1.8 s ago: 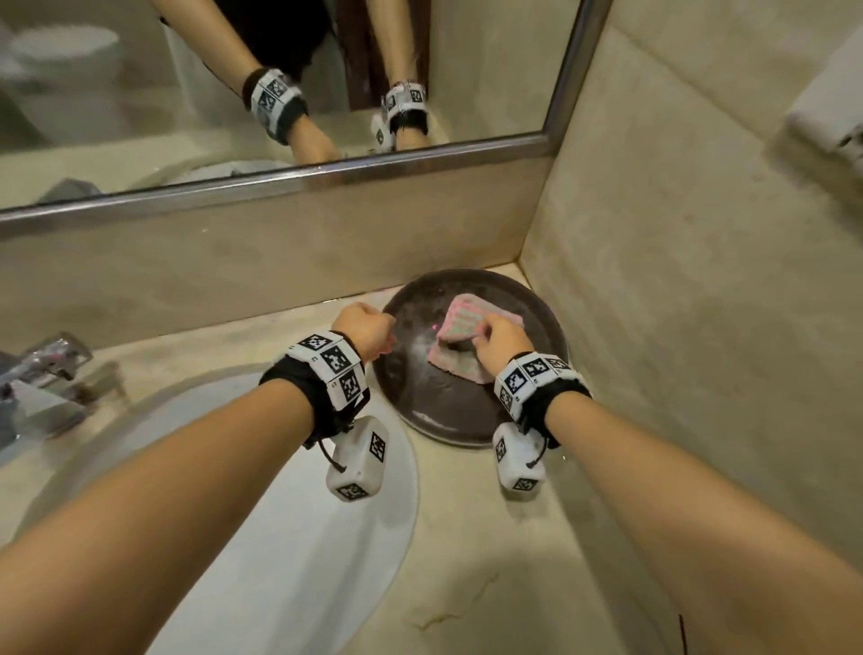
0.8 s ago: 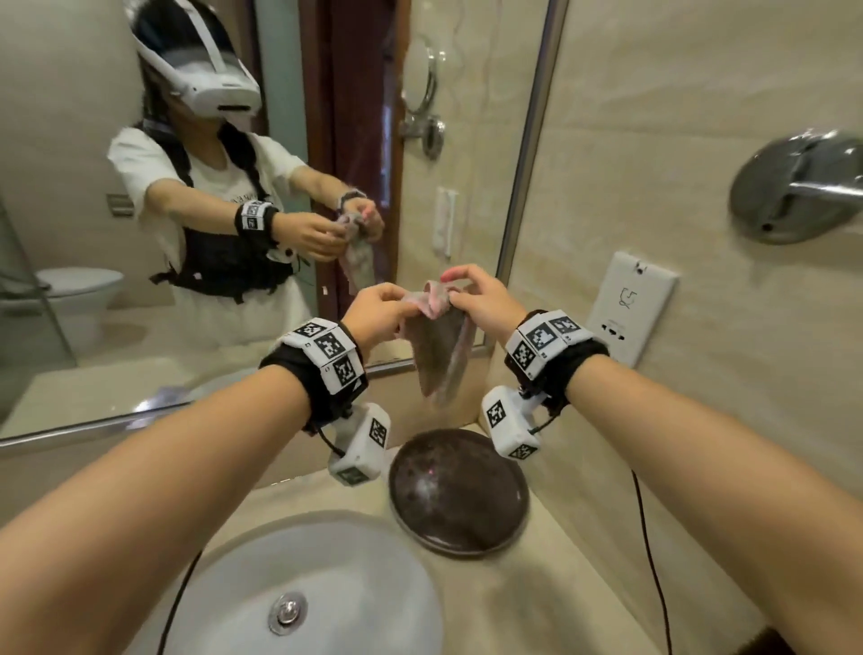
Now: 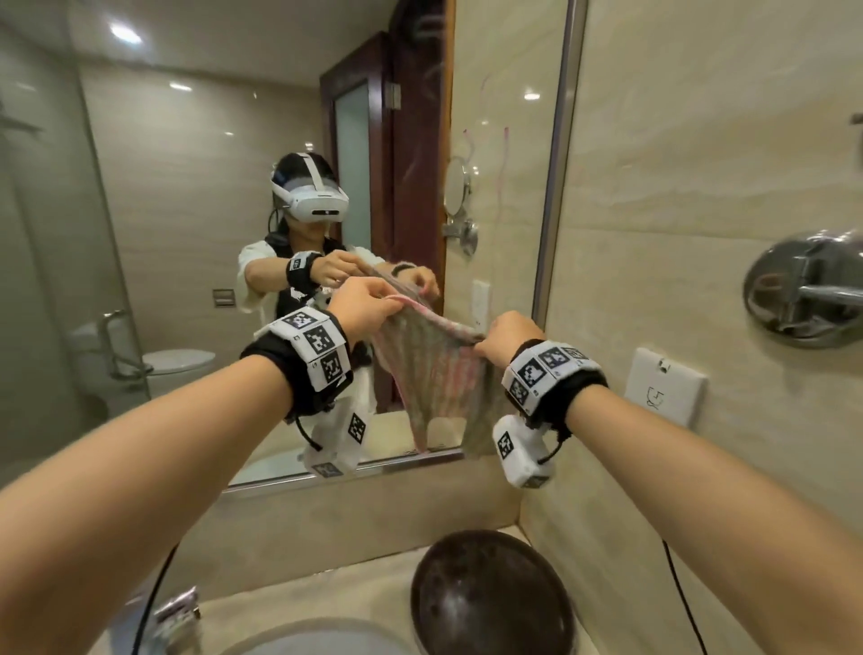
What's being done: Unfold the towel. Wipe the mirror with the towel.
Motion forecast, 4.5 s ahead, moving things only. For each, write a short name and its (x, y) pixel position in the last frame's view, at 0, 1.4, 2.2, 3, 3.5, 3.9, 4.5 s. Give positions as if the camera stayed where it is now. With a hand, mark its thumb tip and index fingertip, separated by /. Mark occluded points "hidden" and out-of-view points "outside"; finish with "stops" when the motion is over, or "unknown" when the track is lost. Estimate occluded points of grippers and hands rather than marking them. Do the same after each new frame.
pink and grey towel: (431, 365) (443, 351) (438, 337) (469, 117) (399, 105) (466, 138) (432, 228)
left hand: (403, 297)/(402, 303) (442, 300)/(441, 290) (431, 258)/(410, 275) (342, 222)/(332, 184) (315, 228)/(320, 195) (317, 220)/(317, 197) (372, 258)/(370, 210)
right hand: (472, 344)/(490, 351) (441, 276)/(451, 274) (445, 301)/(441, 291) (484, 86)/(501, 56) (393, 87)/(387, 40) (474, 96)/(488, 66) (434, 207)/(412, 179)

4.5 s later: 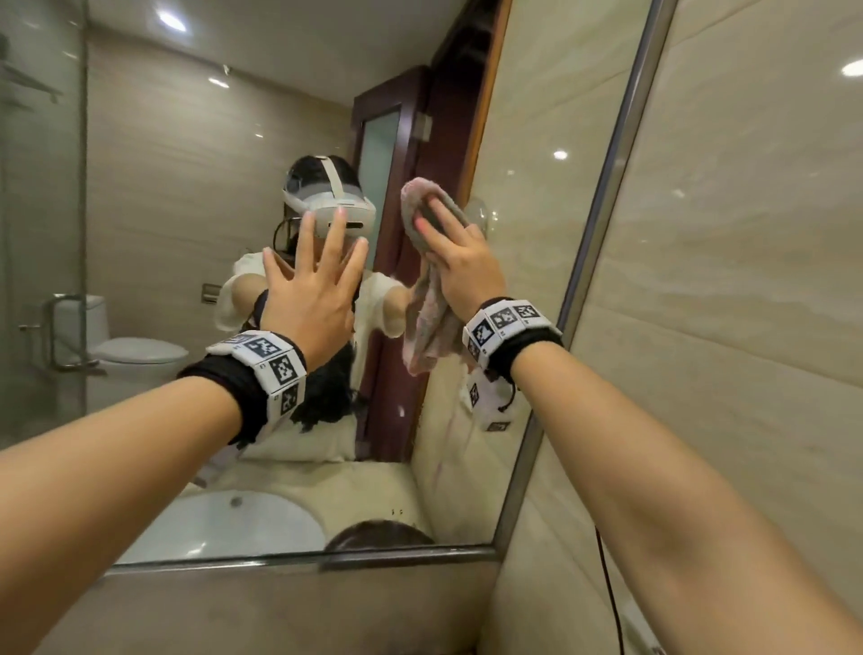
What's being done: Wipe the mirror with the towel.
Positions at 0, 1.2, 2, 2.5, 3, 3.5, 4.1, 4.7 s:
pink and grey towel: (430, 277) (422, 363) (455, 407) (446, 481) (376, 542) (352, 545) (478, 541) (435, 379)
left hand: (347, 301)/(355, 241) (319, 282)/(334, 238) (361, 385)/(363, 339) (339, 422)/(358, 381) (297, 480)/(323, 447) (311, 510)/(339, 474) (325, 506)/(350, 467) (295, 483)/(316, 437)
right hand: (438, 252)/(416, 213) (430, 365)/(412, 331) (469, 407)/(462, 360) (444, 528)/(430, 467) (397, 554)/(370, 513) (347, 584)/(334, 580) (473, 571)/(459, 533) (431, 365)/(446, 328)

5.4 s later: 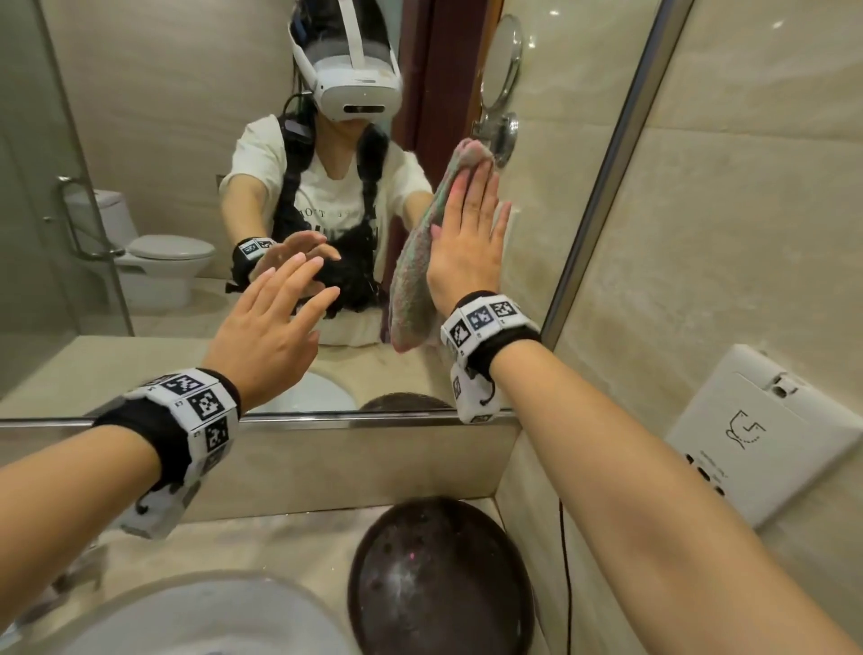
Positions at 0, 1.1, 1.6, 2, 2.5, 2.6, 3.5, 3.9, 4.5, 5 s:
pink and grey towel: (426, 250) (361, 349) (401, 402) (504, 389) (482, 337) (506, 260) (425, 107) (346, 307) (269, 368) (2, 375)
left hand: (311, 333)/(326, 292) (268, 375)/(277, 336) (268, 396)/(281, 357) (340, 388)/(347, 354) (334, 370)/(347, 334) (340, 360)/(350, 324) (294, 191)/(306, 136) (143, 345)/(159, 288) outside outside
right hand: (436, 223)/(467, 173) (369, 349)/(354, 303) (430, 433)/(407, 408) (497, 420)/(509, 383) (457, 346)/(504, 288) (474, 292)/(516, 241) (435, 85)/outside (342, 327)/(320, 264) (278, 405)/(269, 375) (19, 418)/outside

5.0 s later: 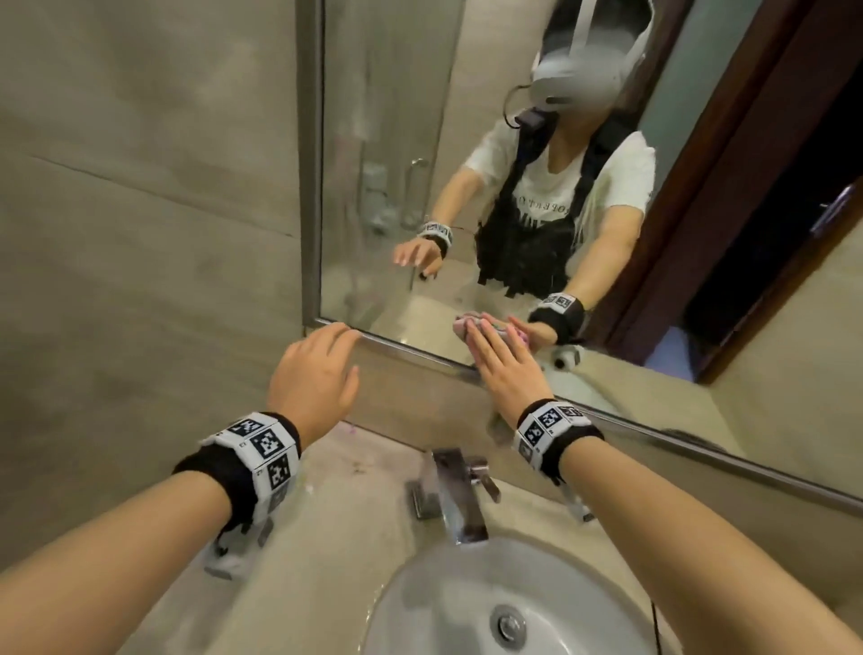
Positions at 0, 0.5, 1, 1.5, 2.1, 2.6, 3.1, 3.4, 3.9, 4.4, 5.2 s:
pink and grey towel: (483, 334) (357, 290) (349, 279) (364, 261) outside outside outside outside outside outside outside
left hand: (356, 372)/(357, 350) (302, 340)/(307, 324) (291, 294)/(296, 288) (307, 268)/(318, 268) (308, 29)/(314, 20) outside outside outside outside outside outside
right hand: (485, 370)/(468, 323) (362, 277)/(343, 237) (354, 270)/(341, 222) (358, 236)/(336, 204) outside outside outside outside outside outside outside

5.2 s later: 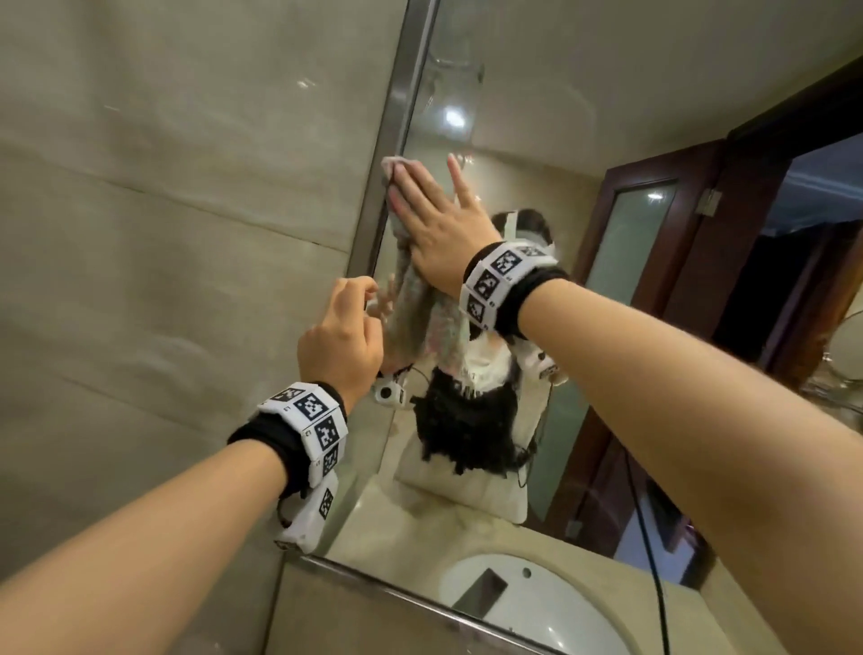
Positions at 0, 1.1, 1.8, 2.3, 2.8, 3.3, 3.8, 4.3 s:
pink and grey towel: (415, 284) (475, 378) (393, 420) (346, 614) outside outside outside outside
left hand: (368, 315)/(376, 288) (368, 378)/(372, 354) (322, 452)/(331, 428) (273, 579)/(285, 553) (383, 578)/(389, 551) (521, 636)/(528, 612) outside outside
right hand: (412, 231)/(393, 178) (481, 347)/(453, 301) (387, 393)/(371, 347) (335, 585)/(314, 552) outside/(494, 636) outside outside outside

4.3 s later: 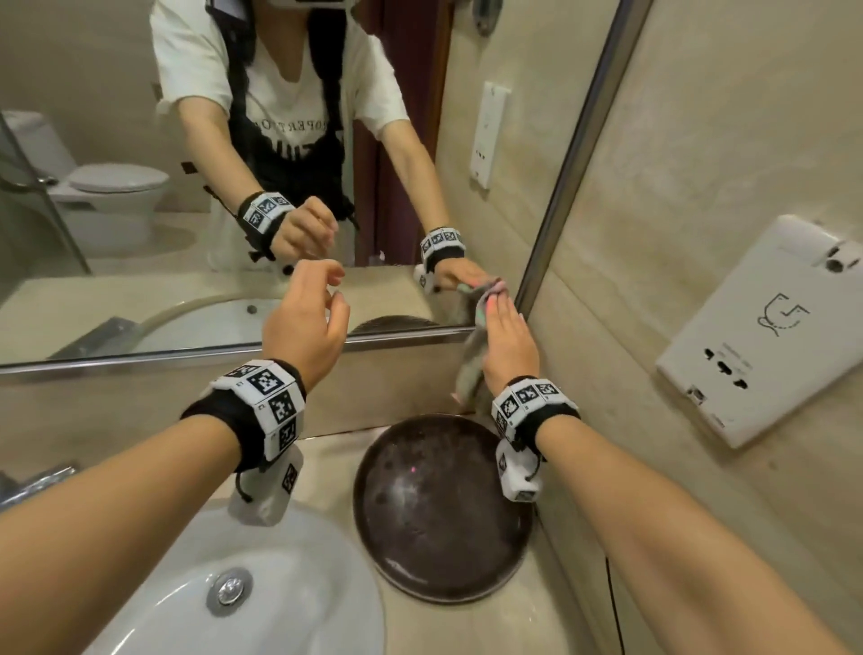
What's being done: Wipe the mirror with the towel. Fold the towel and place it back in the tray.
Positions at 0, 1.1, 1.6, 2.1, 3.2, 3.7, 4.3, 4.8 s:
pink and grey towel: (477, 344) outside outside outside outside outside (488, 157) (429, 229)
left hand: (337, 293)/(340, 275) outside outside outside outside outside (301, 20)/(295, 1) (353, 168)/(348, 119)
right hand: (498, 333)/(493, 291) outside outside outside outside outside (498, 142)/(518, 54) (440, 207)/(428, 110)

